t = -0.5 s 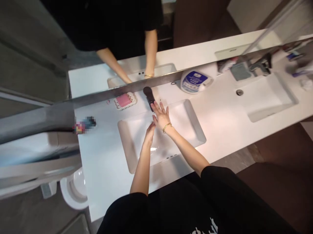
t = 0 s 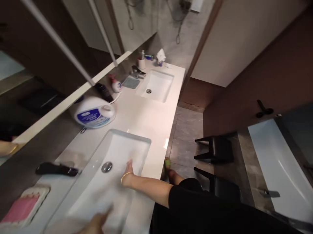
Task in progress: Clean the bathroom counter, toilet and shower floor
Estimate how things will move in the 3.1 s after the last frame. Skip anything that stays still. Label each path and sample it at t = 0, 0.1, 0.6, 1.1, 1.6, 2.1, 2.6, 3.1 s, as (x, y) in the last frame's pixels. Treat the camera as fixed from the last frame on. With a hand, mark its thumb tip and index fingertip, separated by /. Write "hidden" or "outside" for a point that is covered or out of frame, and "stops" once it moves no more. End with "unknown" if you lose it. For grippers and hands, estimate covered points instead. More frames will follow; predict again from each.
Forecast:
right hand: (104, 174)/(105, 166) (117, 164)/(117, 161) (196, 114)/(193, 109) (220, 95)/(218, 96) (228, 85)/(227, 89) (219, 63)/(217, 65) (221, 62)/(220, 62) (225, 59)/(225, 58)

